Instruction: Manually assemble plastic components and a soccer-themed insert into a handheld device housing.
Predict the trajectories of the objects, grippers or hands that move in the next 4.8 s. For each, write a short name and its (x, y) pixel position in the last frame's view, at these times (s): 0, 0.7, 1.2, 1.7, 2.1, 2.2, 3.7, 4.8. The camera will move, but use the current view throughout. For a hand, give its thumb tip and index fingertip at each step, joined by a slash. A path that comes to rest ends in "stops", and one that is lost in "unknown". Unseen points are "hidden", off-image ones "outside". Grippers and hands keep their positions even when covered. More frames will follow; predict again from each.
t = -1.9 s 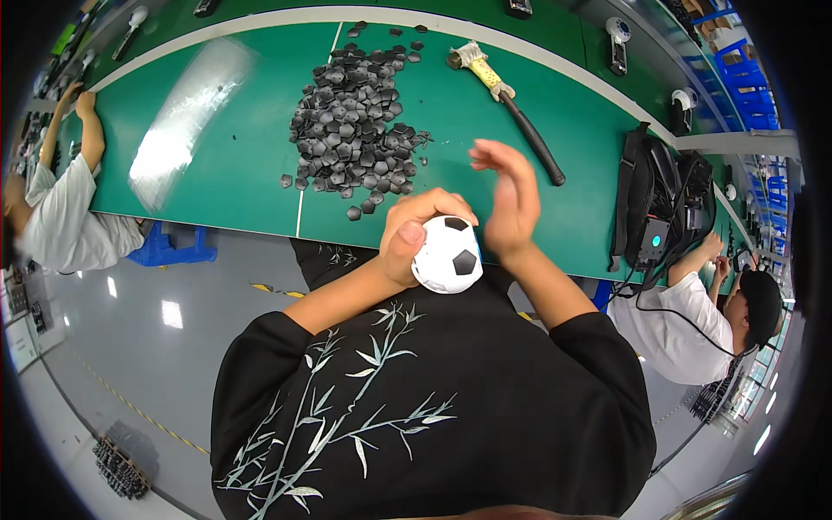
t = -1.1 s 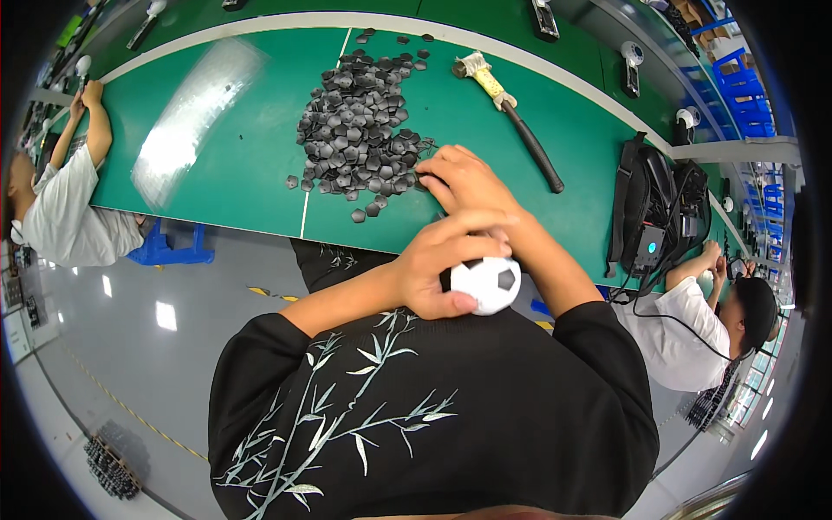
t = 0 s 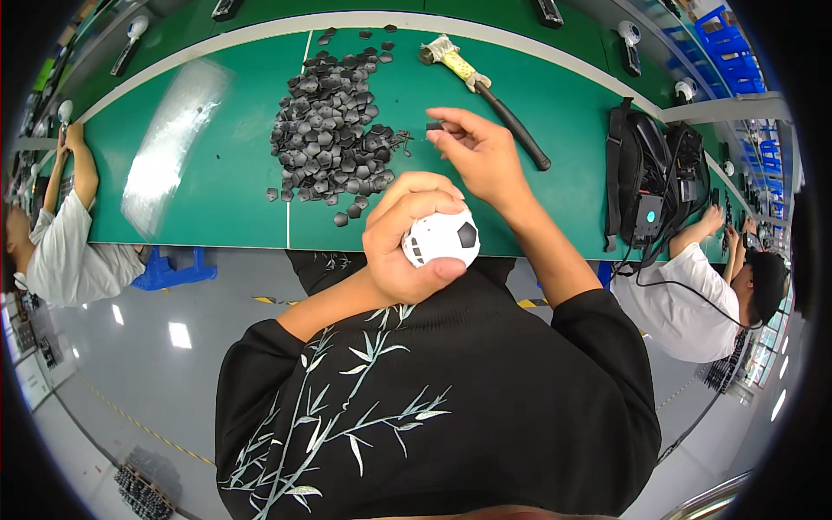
handheld fan with white soccer-ball head: (443, 239) (350, 234) (386, 196) (404, 193) (410, 205) (414, 210) (358, 205) (396, 233)
black pentagon insert: (434, 126) (399, 188) (429, 201) (419, 188) hidden hidden hidden hidden
left hand: (454, 249)/(455, 201) (286, 213)/(317, 191) (357, 190)/(373, 146) (408, 175)/(402, 147) (429, 214)/(412, 157) (435, 225)/(417, 160) (346, 173)/(355, 146) (387, 174)/(416, 162)
right hand: (435, 145)/(431, 131) (413, 206)/(409, 192) (431, 204)/(434, 196) (424, 196)/(434, 184) (450, 177)/(447, 168) (456, 165)/(452, 157) (421, 118)/(408, 117) (431, 211)/(422, 203)

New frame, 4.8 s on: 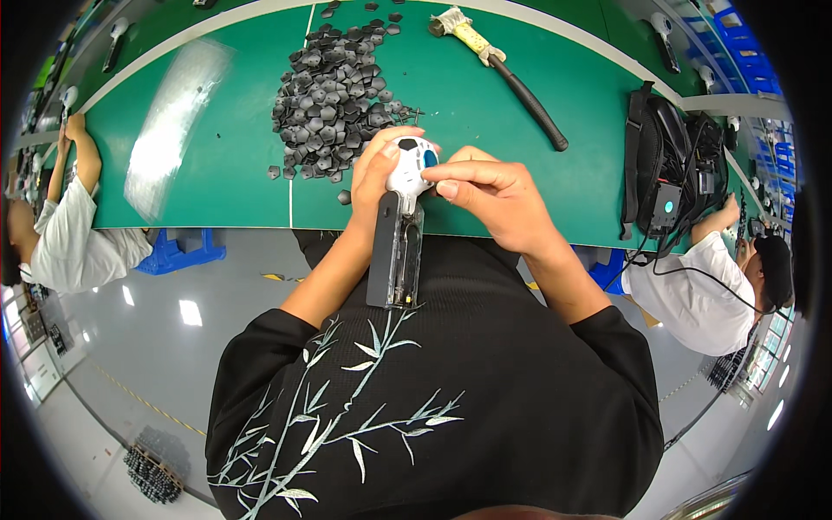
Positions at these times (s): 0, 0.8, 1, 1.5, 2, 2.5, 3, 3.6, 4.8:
handheld fan with white soccer-ball head: (404, 212) (400, 217) (396, 215) (384, 204) (372, 217) (373, 212) outside outside outside
handheld fan with white soccer-ball head: hidden hidden hidden hidden outside outside outside outside (270, 300)
left hand: (394, 150)/(425, 138) (385, 148)/(421, 145) (378, 148)/(416, 140) (351, 148)/(382, 125) (348, 163)/(379, 124) (369, 172)/(372, 130) (435, 186)/(422, 139) (408, 146)/(377, 95) (430, 201)/(450, 181)
right hand: (440, 190)/(431, 180) (428, 187)/(414, 148) (414, 181)/(413, 122) (380, 188)/(381, 135) (385, 183)/(382, 146) (412, 174)/(424, 120) outside outside (421, 137)/(418, 114)

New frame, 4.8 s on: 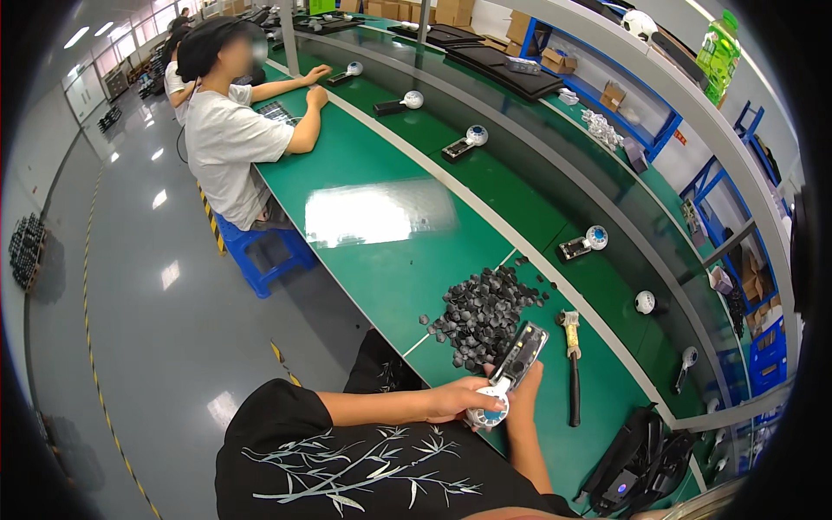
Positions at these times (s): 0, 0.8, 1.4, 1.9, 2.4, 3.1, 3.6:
handheld fan with white soccer-ball head: (507, 380) (607, 326) (612, 319) (612, 332) (605, 321) (592, 322) (594, 318)
left hand: (498, 405)/(510, 403) (537, 344)/(546, 333) (543, 334)/(553, 310) (548, 334)/(555, 327) (543, 344)/(553, 331) (525, 307)/(532, 298) (527, 299)/(533, 287)
right hand: (504, 370)/(513, 357) (517, 364)/(518, 360) (544, 359)/(546, 352) (553, 350)/(555, 344) (547, 350)/(557, 341) (484, 342)/(495, 334) (509, 338)/(504, 340)

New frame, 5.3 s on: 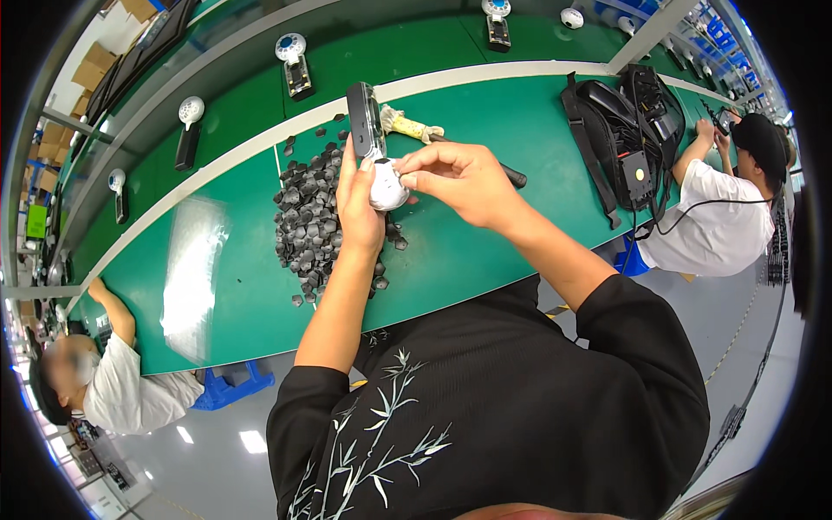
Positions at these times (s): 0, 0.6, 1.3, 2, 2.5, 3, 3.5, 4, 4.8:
handheld fan with white soccer-ball head: (374, 152) (380, 150) (367, 141) (370, 142) (381, 149) (382, 150) (381, 151) (393, 165) (410, 196)
left hand: (372, 165)/(367, 133) (378, 165)/(361, 132) (383, 163)/(357, 120) (386, 160)/(354, 118) (366, 153)/(372, 129) (370, 154)/(382, 136) (368, 151)/(380, 135) (367, 153)/(382, 140) (391, 175)/(419, 166)
right hand: (412, 182)/(407, 170) (403, 184)/(408, 178) (424, 198)/(421, 194) (421, 242)/(419, 238) (430, 215)/(426, 209) (413, 236)/(413, 229) (415, 214)/(410, 214) (418, 197)/(408, 194) (427, 194)/(416, 176)

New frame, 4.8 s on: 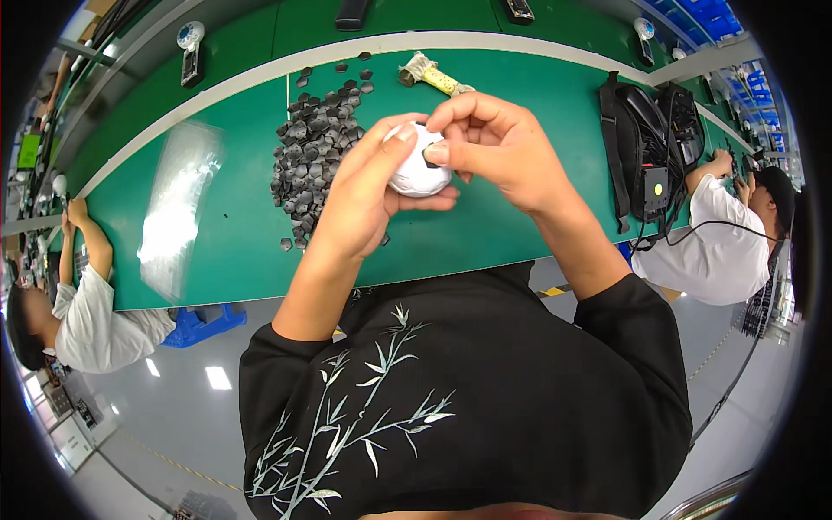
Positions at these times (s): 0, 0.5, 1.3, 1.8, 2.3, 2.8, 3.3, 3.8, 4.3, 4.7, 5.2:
handheld fan with white soccer-ball head: (419, 159) (457, 145) (498, 141) (516, 252) (449, 220) (438, 211) (439, 216) (440, 221) (432, 216) (486, 229) (455, 223)
black pentagon insert: (430, 156) (487, 138) hidden hidden hidden hidden hidden hidden hidden hidden hidden
black pentagon insert: hidden hidden hidden hidden hidden (464, 146) (457, 189) (443, 185) (436, 188) (450, 201) (469, 218)
left hand: (404, 132)/(435, 127) (474, 134)/(448, 101) (517, 161)/(495, 122) (542, 263)/(544, 229) (470, 227)/(462, 186) (415, 166)/(430, 147) (422, 182)/(432, 162) (422, 186)/(432, 162) (447, 190)/(430, 164) (508, 253)/(496, 193) (473, 237)/(454, 172)
right hand: (438, 161)/(431, 139) (499, 140)/(482, 113) (520, 172)/(497, 118) (463, 134)/(456, 129) (427, 172)/(421, 164) (462, 157)/(459, 153) (471, 185)/(469, 183) (448, 184)/(450, 179) (447, 188)/(440, 167) (443, 159)/(440, 145) (406, 176)/(401, 158)

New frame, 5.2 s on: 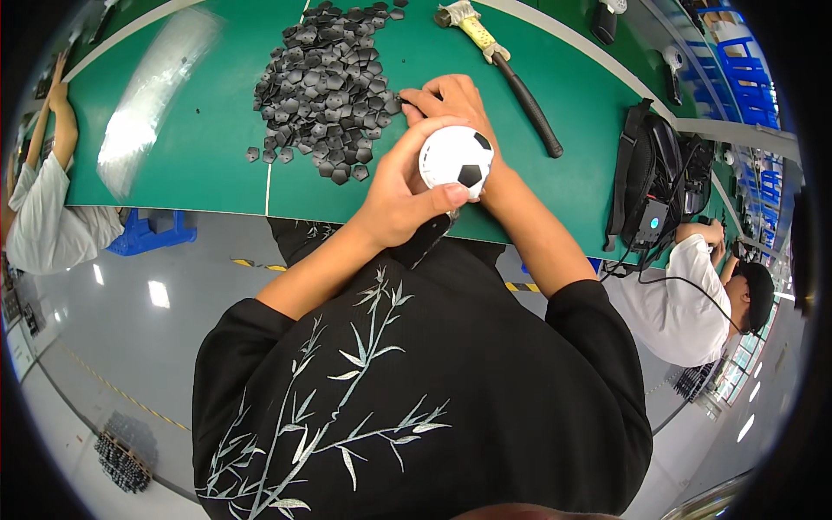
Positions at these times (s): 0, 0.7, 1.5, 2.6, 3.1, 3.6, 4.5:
handheld fan with white soccer-ball head: (450, 177) (405, 164) (404, 218) (430, 200) (461, 115) outside outside
black pentagon insert: (469, 175) (406, 121) hidden hidden hidden hidden hidden
black pentagon insert: hidden (459, 126) (423, 176) hidden hidden hidden hidden
left hand: (469, 197)/(467, 122) (396, 129)/(410, 107) (415, 143)/(432, 161) (455, 213)/(452, 121) (402, 207)/(434, 162) (364, 220)/(383, 196) unknown
right hand: (407, 115)/(407, 95) (459, 141)/(448, 120) (434, 183)/(429, 157) (432, 177)/(440, 118) (468, 81)/(471, 49) (513, 9)/outside (577, 17)/(590, 24)

